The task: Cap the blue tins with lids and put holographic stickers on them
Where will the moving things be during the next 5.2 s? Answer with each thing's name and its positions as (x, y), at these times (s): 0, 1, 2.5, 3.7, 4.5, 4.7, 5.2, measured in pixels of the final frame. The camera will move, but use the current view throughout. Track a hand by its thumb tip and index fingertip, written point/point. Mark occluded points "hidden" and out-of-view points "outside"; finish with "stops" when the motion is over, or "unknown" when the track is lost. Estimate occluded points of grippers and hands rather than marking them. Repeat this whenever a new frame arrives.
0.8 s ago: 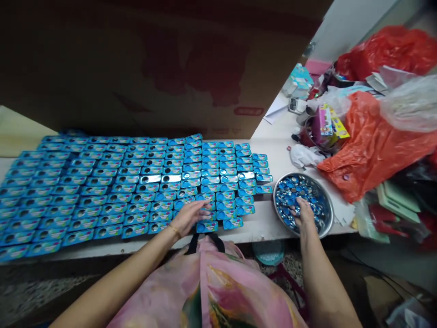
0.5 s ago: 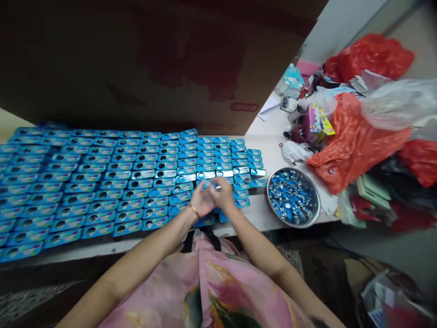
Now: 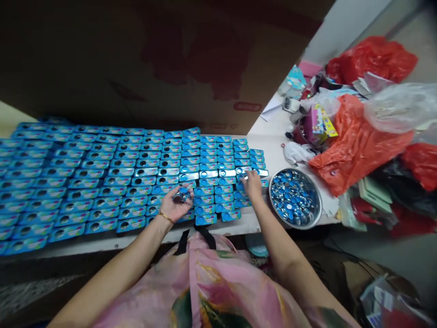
handful of small blue and silver lids: (182, 196) (130, 228) (108, 250) (124, 245) (111, 239) stops
left hand: (182, 188)/(188, 185) (130, 218)/(137, 214) (109, 236)/(113, 238) (119, 231)/(129, 228) (111, 227)/(111, 231) (113, 225)/(114, 227) (111, 228)/(116, 222)
right hand: (243, 178)/(243, 173) (180, 191)/(183, 179) (149, 203)/(151, 198) (138, 218)/(138, 218) (113, 245)/(109, 243) (112, 237)/(114, 234) (141, 220)/(143, 215)

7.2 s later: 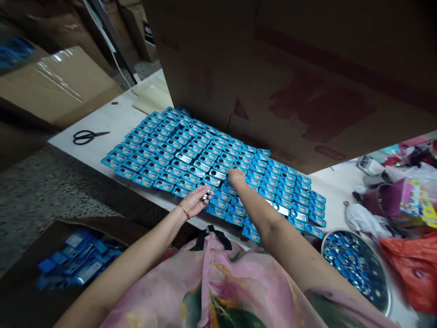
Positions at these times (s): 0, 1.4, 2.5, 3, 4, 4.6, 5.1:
handful of small blue and silver lids: (206, 197) (218, 189) (220, 188) (213, 182) hidden hidden hidden
left hand: (209, 188)/(210, 189) (221, 179)/(220, 181) (224, 187)/(227, 179) (216, 180)/(217, 173) (209, 161)/(213, 163) (199, 179)/(202, 176) (215, 181)/(218, 181)
right hand: (229, 181)/(230, 175) (220, 182)/(220, 181) (222, 182)/(219, 181) (240, 159)/(237, 157) (238, 158)/(237, 156) (248, 157)/(249, 152) unknown

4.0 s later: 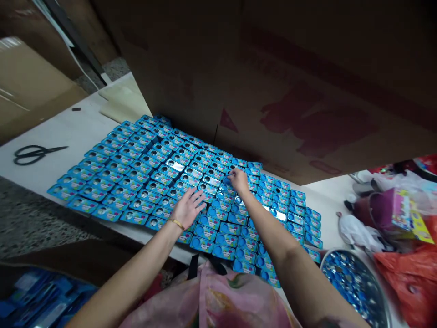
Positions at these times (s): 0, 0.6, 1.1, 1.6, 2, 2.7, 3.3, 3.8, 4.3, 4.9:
handful of small blue and silver lids: hidden hidden hidden hidden (350, 297) (221, 210) (211, 197) (208, 197) (199, 195) (204, 195)
left hand: (192, 189)/(197, 187) (179, 213)/(184, 206) (199, 215)/(203, 212) (215, 219)/(218, 217) (220, 217)/(222, 216) (222, 192)/(230, 193) (209, 186)/(214, 186) (208, 186)/(214, 187) (199, 184)/(204, 185) (204, 183)/(208, 184)
right hand: (227, 177)/(226, 175) (238, 175)/(240, 169) unknown

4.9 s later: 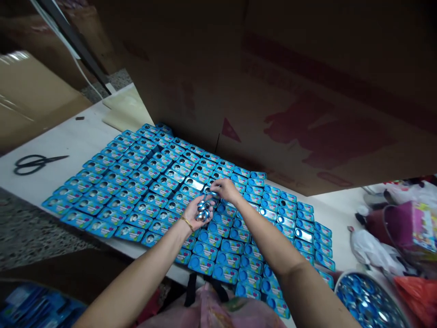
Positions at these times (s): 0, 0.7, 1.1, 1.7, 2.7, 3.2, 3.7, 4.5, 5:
handful of small blue and silver lids: (204, 210) (188, 210) (193, 211) (187, 212) (187, 207) (181, 216) (179, 231) (170, 229) (180, 229)
left hand: (205, 196)/(209, 197) (190, 193)/(194, 195) (197, 194)/(201, 199) (189, 195)/(196, 197) (188, 193)/(193, 195) (181, 202)/(188, 203) (181, 216)/(187, 216) (171, 215)/(176, 215) (180, 211)/(185, 216)
right hand: (212, 186)/(211, 187) (221, 164)/(223, 161) (193, 199)/(189, 197) (218, 171)/(221, 164) (217, 173)/(218, 171) (214, 179)/(216, 171) (213, 243)/(209, 246) unknown

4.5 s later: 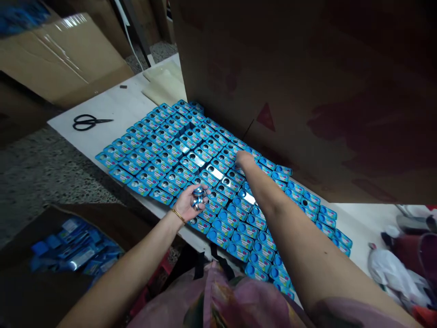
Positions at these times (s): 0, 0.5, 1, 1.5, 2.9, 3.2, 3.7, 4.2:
handful of small blue and silver lids: (199, 198) (206, 200) (214, 205) (207, 197) (197, 205) (198, 205) (205, 206) (193, 205)
left hand: (201, 185)/(205, 186) (208, 184)/(211, 190) (217, 187)/(220, 191) (212, 187)/(213, 184) (200, 196)/(204, 192) (204, 193)/(205, 189) (209, 195)/(207, 193) (198, 194)/(198, 193)

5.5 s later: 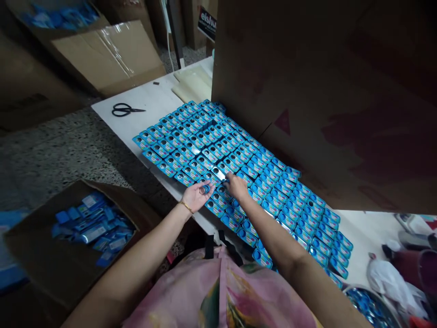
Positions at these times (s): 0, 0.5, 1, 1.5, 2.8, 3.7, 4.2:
handful of small blue and silver lids: (205, 190) (214, 199) (201, 195) (206, 199) (195, 205) (189, 205) hidden
left hand: (204, 182)/(208, 180) (214, 195)/(217, 191) (201, 192)/(204, 186) (208, 193)/(209, 190) (202, 201)/(197, 199) (187, 193)/(193, 195) (172, 190)/(180, 191)
right hand: (224, 184)/(224, 177) (222, 190)/(218, 190) unknown

